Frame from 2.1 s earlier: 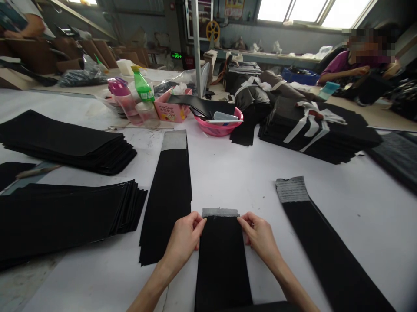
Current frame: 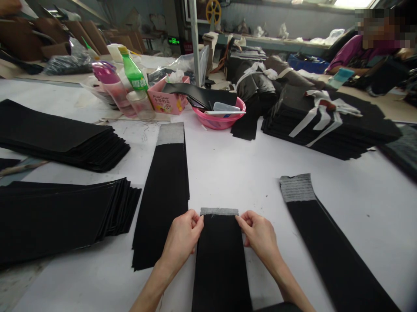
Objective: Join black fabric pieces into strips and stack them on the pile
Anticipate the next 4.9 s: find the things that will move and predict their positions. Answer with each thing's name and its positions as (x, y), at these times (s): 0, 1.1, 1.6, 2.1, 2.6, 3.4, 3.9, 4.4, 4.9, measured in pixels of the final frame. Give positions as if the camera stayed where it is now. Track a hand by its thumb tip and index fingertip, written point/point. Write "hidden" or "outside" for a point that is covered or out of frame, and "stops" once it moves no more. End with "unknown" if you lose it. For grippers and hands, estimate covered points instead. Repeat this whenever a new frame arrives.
black fabric strip with grey end: (221, 258) (220, 260) (220, 261) (220, 265) (220, 270) stops
left hand: (203, 216)/(199, 229) (202, 217)/(199, 228) (202, 218)/(197, 227) (204, 225)/(214, 213) (204, 227)/(215, 216) (209, 216)/(216, 211) (213, 221)/(218, 215) (213, 222)/(221, 213) (214, 223)/(223, 213)
right hand: (240, 217)/(242, 227) (238, 216)/(242, 227) (239, 216)/(242, 227) (239, 216)/(246, 220) (228, 215)/(226, 210) (225, 215)/(223, 213) (226, 216)/(220, 215) (230, 216)/(222, 214) (237, 217)/(228, 215)

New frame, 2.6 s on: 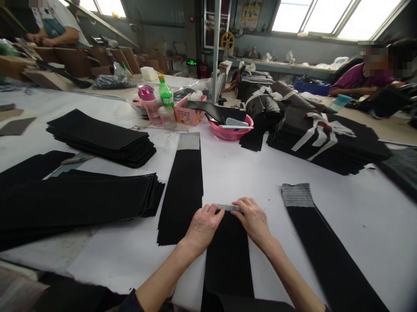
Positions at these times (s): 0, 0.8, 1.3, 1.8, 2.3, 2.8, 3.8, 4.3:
left hand: (216, 218)/(225, 210) (221, 210)/(227, 207) (223, 214)/(228, 209) (224, 215)/(230, 208) (224, 216)/(232, 209) (225, 216)/(235, 208) (213, 211)/(218, 209) (211, 212)/(217, 207)
right hand: (236, 210)/(235, 207) (233, 211)/(232, 209) (234, 211)/(229, 210) (238, 212)/(231, 210) (244, 213)/(236, 211) (257, 215)/(246, 213) (234, 213)/(220, 207) (234, 211)/(218, 206)

